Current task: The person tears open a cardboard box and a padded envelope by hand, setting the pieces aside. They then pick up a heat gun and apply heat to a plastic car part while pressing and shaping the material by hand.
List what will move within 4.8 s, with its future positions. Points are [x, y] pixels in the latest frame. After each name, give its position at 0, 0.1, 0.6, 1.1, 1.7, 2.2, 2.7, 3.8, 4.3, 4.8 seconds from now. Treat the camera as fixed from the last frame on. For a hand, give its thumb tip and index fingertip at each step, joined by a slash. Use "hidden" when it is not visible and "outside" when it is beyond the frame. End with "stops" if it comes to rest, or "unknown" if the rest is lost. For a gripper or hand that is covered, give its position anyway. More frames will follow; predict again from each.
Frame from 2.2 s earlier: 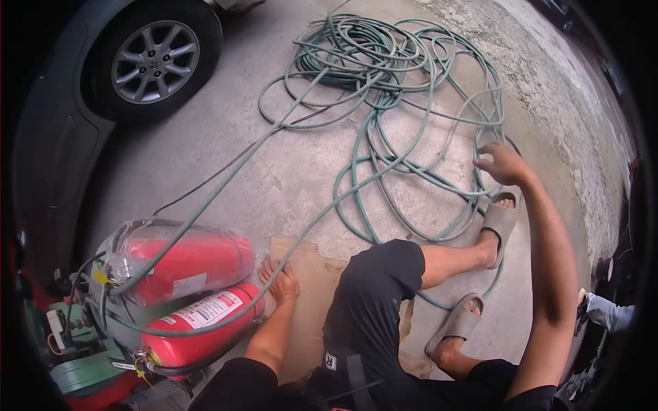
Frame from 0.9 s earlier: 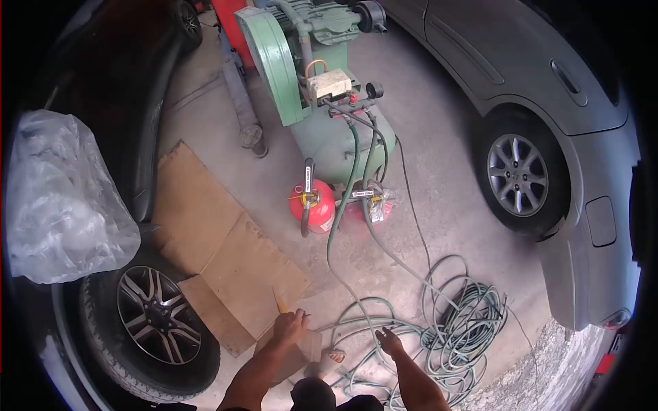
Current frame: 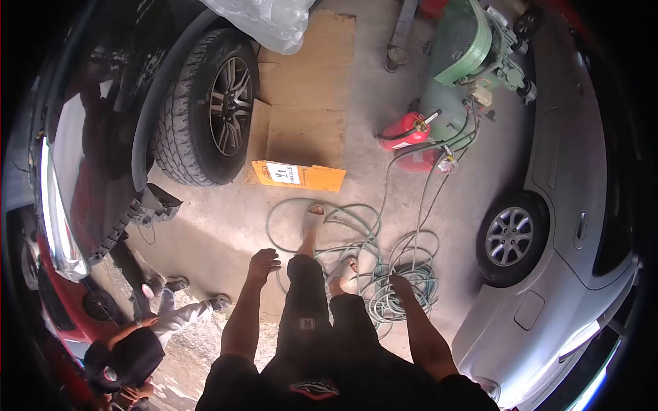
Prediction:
flattened yellow-brown cardboard box: [301, 108] [301, 108] [301, 125] [304, 141] [278, 133] [329, 142] [239, 226] [236, 340] [205, 324] [250, 341]
left hand: [270, 252]/[274, 250] [271, 242]/[275, 239] [315, 141]/[315, 126] [321, 155]/[317, 145] [270, 207]/[270, 200] [378, 218]/[371, 210] outside/[151, 404] outside [212, 389]/[195, 375] [221, 409]/[206, 406]
right hand: [389, 276]/[388, 281] [380, 284]/[383, 278] [392, 301]/[392, 304] [400, 318]/[400, 321] [413, 202]/[417, 189] [441, 194]/[446, 185] [361, 172]/[361, 127] [225, 335]/[225, 328] [231, 382]/[230, 378] [231, 386]/[226, 379]

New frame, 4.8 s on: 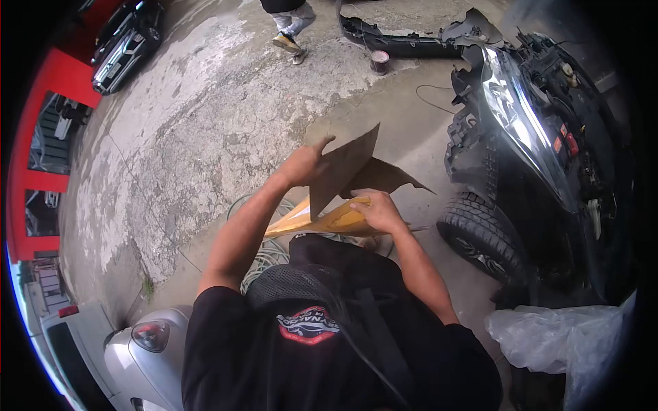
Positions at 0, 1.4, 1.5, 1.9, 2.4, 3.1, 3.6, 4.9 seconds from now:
flattened yellow-brown cardboard box: [339, 195] [212, 68] [210, 60] [233, 40] [229, 30] [230, 7] outside outside
left hand: [326, 165]/[331, 141] [206, 56]/[211, 50] [211, 49]/[217, 44] [199, 52]/[198, 47] [215, 53]/[220, 50] [228, 11]/[230, 11] outside outside
right hand: [353, 206]/[354, 197] [237, 97]/[240, 89] [240, 91]/[248, 86] [239, 56]/[242, 57] [227, 52]/[229, 55] [232, 13]/[237, 14] outside outside

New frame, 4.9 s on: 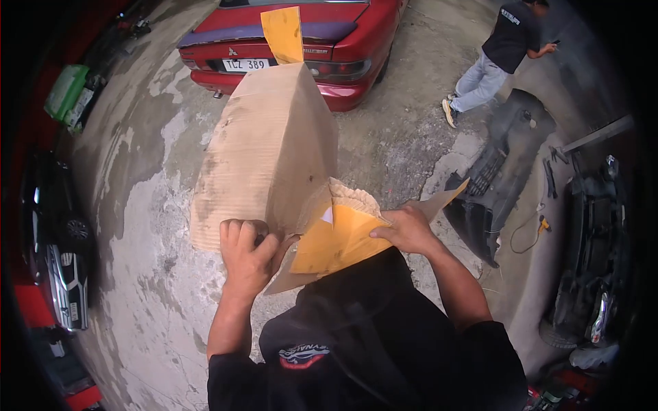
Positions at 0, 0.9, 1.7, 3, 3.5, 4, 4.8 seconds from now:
flattened yellow-brown cardboard box: [298, 185] [265, 134] [261, 153] [266, 148] [337, 113] [372, 72] [431, 57]
left hand: [291, 240]/[279, 236] [339, 162]/[330, 159] [272, 146]/[271, 138] [230, 181]/[217, 173] [209, 144]/[202, 139] [337, 84]/[336, 78] [406, 56]/[410, 55]
right hand: [373, 234]/[383, 224] [331, 142]/[317, 129] [275, 134]/[280, 95] [327, 65]/[335, 66] [393, 62]/[399, 63] [429, 42]/[433, 47] [453, 66]/[458, 70]

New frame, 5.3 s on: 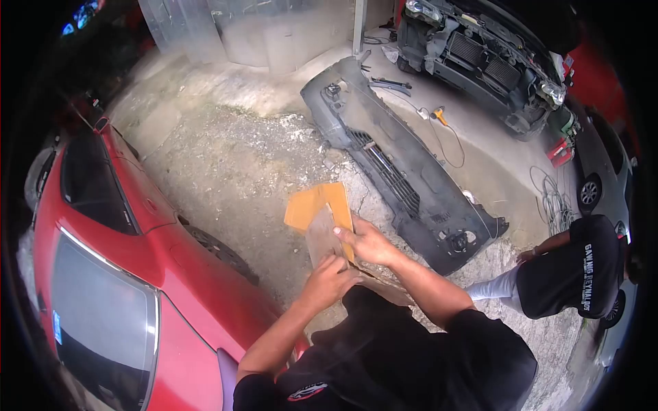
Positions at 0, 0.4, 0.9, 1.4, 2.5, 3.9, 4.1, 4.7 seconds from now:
flattened yellow-brown cardboard box: [329, 231] [312, 212] [258, 165] [269, 103] [270, 56] [265, 30] [280, 25] [335, 15]
translucent plastic curtain sheet: [298, 29] [298, 29] [298, 29] [298, 29] outside [383, 13] stops
left hand: [356, 277]/[354, 269] [341, 199]/[342, 189] [231, 106]/[231, 92] [207, 71]/[204, 68] [243, 17]/[240, 18] outside outside outside
right hand: [337, 224]/[336, 213] [322, 171]/[319, 172] [247, 80]/[246, 82] [222, 36]/[225, 36] outside [327, 10]/[332, 15] [331, 14]/[335, 19] [356, 11]/[358, 15]

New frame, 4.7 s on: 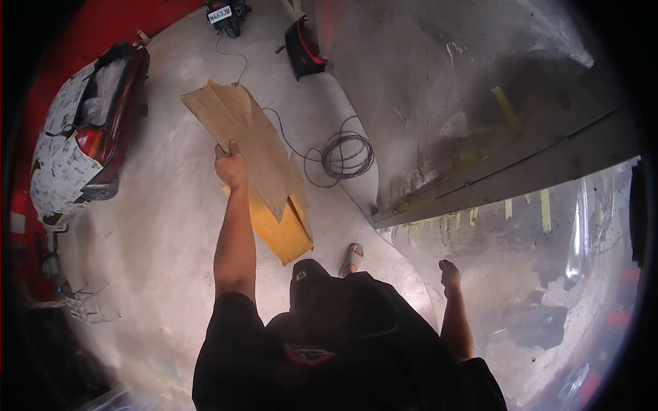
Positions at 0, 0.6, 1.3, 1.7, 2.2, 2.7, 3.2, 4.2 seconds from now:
flattened yellow-brown cardboard box: [259, 170] [288, 131] [280, 130] stops
translucent plastic curtain sheet: [524, 283] [524, 283] [524, 283] [524, 283] [524, 283] [524, 283] [524, 283] [561, 281]
left hand: [232, 140]/[227, 144] [256, 61]/[258, 66] [338, 183]/[344, 179] [271, 196]/[276, 190] [296, 272]/[310, 273] outside outside [553, 348]/[555, 342]
right hand: [441, 263]/[441, 262] [370, 266]/[374, 271] [349, 289]/[352, 296] [346, 299]/[351, 306] [332, 376]/[334, 376] [309, 409]/[307, 404] outside [552, 379]/[555, 373]

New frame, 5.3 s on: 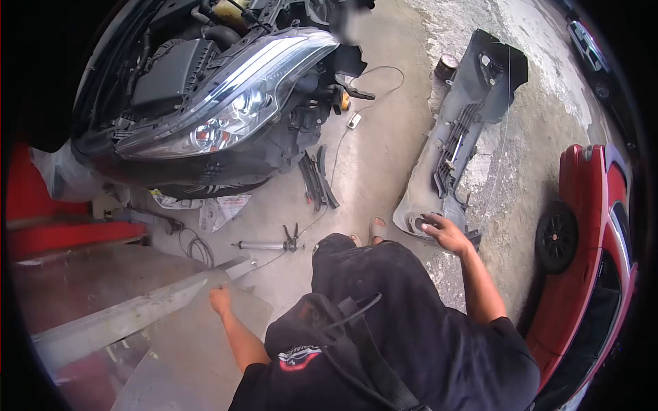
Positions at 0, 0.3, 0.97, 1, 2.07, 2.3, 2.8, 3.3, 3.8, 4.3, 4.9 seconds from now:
translucent plastic curtain sheet: [195, 354] outside outside outside outside outside outside outside outside outside hidden
left hand: [223, 282]/[219, 286] [291, 230]/[282, 224] [297, 203]/[292, 196] [297, 203]/[292, 196] [279, 225]/[276, 230] [264, 235]/[263, 239] [273, 241]/[271, 242] [294, 271]/[291, 266] [300, 291]/[295, 284] [311, 291]/[305, 286] [307, 294]/[305, 286]
right hand: [422, 226]/[423, 214] [401, 199]/[403, 192] [422, 234]/[423, 237] [421, 232]/[421, 234] [414, 157]/[415, 162] [408, 222]/[408, 225] [403, 289]/[404, 289] [413, 310]/[412, 309] [421, 328]/[418, 327] [427, 324]/[426, 321] [427, 314]/[428, 310]

